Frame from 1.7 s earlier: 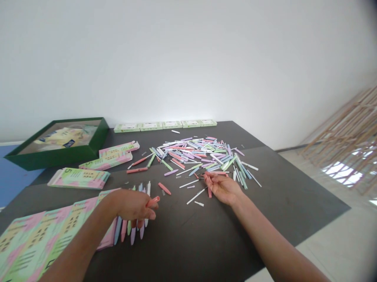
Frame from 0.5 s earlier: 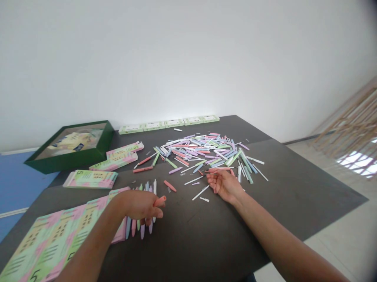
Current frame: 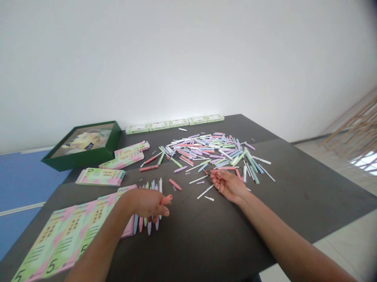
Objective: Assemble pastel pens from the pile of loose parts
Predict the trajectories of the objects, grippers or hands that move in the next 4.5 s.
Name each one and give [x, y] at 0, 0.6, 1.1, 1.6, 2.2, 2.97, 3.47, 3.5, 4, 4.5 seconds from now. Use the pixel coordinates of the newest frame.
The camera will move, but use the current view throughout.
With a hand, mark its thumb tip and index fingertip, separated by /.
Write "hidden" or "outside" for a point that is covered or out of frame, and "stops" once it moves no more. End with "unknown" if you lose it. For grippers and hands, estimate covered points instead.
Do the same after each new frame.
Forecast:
pink pen front barrel: [166, 200] [166, 201] [166, 201] [168, 202] [168, 205] [168, 207] [154, 198] [154, 196] [149, 191] [154, 183]
left hand: [167, 214]/[156, 224] [167, 214]/[154, 225] [167, 214]/[154, 226] [168, 215]/[158, 225] [168, 219]/[159, 228] [166, 224]/[161, 230] [161, 207]/[152, 211] [160, 206]/[152, 209] [160, 201]/[157, 200] [164, 197]/[161, 199]
right hand: [216, 173]/[213, 172] [214, 176]/[210, 173] [215, 173]/[209, 173] [207, 180]/[201, 179] [183, 197]/[176, 202] [171, 208]/[170, 203] [222, 178]/[220, 178] [226, 174]/[223, 175] [219, 178]/[216, 176] [150, 192]/[148, 189]

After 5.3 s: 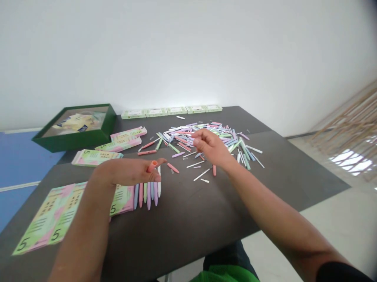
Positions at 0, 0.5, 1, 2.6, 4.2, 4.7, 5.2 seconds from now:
pink pen front barrel: [152, 166] hidden hidden hidden hidden hidden [147, 173]
pink pen rear barrel: [214, 169] [214, 169] hidden hidden [215, 165] [211, 164] [214, 160]
white ink refill: [201, 175] [201, 175] [201, 175] [161, 169] hidden hidden [157, 165]
right hand: [194, 143]/[192, 141] [213, 167]/[212, 167] [207, 172]/[207, 171] [170, 169]/[161, 171] [214, 161]/[214, 160] stops

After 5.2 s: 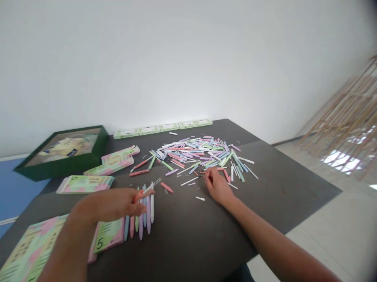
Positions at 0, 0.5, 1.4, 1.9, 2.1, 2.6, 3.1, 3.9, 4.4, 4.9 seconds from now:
pink pen front barrel: [138, 197] [144, 194] [158, 190] [168, 189] [167, 190] [170, 191] [171, 193] [173, 195] stops
pink pen rear barrel: [207, 175] [179, 169] [197, 163] [210, 162] [211, 164] [203, 169] [195, 179] [188, 185] stops
white ink refill: [149, 187] [156, 186] [169, 183] [177, 182] [177, 183] [179, 184] [179, 189] hidden hidden hidden
left hand: [146, 208]/[131, 216] [147, 207]/[138, 214] [163, 203]/[161, 204] [174, 202]/[175, 196] [176, 203]/[176, 198] [176, 205]/[169, 205] [176, 208]/[169, 209] [179, 210]/[173, 207] stops
right hand: [207, 177]/[205, 174] [180, 169]/[188, 163] [198, 164]/[205, 158] [212, 164]/[217, 157] [212, 166]/[218, 157] [203, 172]/[208, 162] [196, 184]/[199, 173] [191, 188]/[192, 179] [191, 190]/[193, 180] [192, 191]/[185, 187]

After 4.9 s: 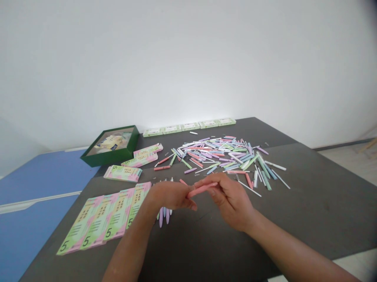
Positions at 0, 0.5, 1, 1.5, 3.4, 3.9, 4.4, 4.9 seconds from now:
pink pen front barrel: [191, 193] [192, 193] [193, 193] [194, 194] [197, 197] [189, 195] [214, 190] [222, 187]
pink pen rear barrel: [206, 187] [207, 186] [207, 186] [207, 188] [208, 194] [200, 194] [205, 173] [226, 168]
left hand: [196, 210]/[192, 204] [196, 210]/[190, 206] [196, 210]/[188, 208] [196, 210]/[187, 210] [200, 214]/[195, 212] [191, 198]/[193, 182] unknown
right hand: [208, 190]/[202, 185] [206, 194]/[206, 179] [209, 192]/[209, 184] [209, 192]/[206, 185] [215, 197]/[217, 195] [211, 197]/[208, 195] [206, 183]/[200, 166] [228, 158]/[229, 174]

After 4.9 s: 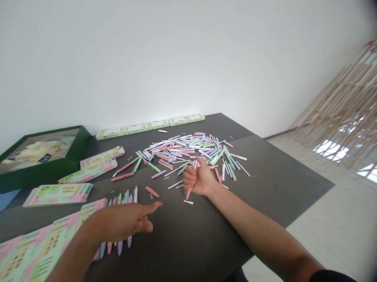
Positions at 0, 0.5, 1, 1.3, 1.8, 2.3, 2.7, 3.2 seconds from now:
pink pen front barrel: [189, 192] [190, 192] [191, 191] [192, 191] [190, 196] [148, 230] [140, 231] [140, 231]
pink pen rear barrel: [194, 168] [195, 169] [197, 169] [197, 168] [187, 174] [149, 199] [143, 206] [139, 196]
left hand: [152, 225]/[161, 204] [151, 227]/[159, 208] [152, 227]/[158, 210] [152, 228]/[158, 212] [153, 236]/[157, 219] [147, 274]/[157, 244] outside/[148, 262] outside/[138, 273]
right hand: [196, 157]/[197, 174] [198, 157]/[198, 174] [199, 157]/[199, 174] [201, 155]/[198, 173] [186, 167]/[183, 175] [145, 201]/[151, 207] [146, 205]/[151, 196] [141, 221]/[136, 213]

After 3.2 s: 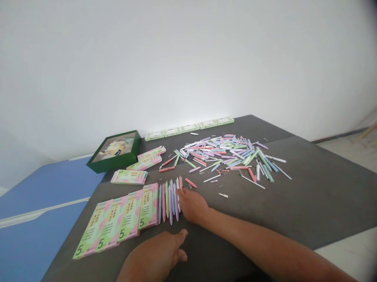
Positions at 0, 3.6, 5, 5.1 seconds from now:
white pen barrel: hidden [243, 161] [198, 200] [200, 198]
right hand: [184, 203]/[179, 197] [241, 158]/[241, 160] [193, 216]/[194, 200] [201, 208]/[199, 196]

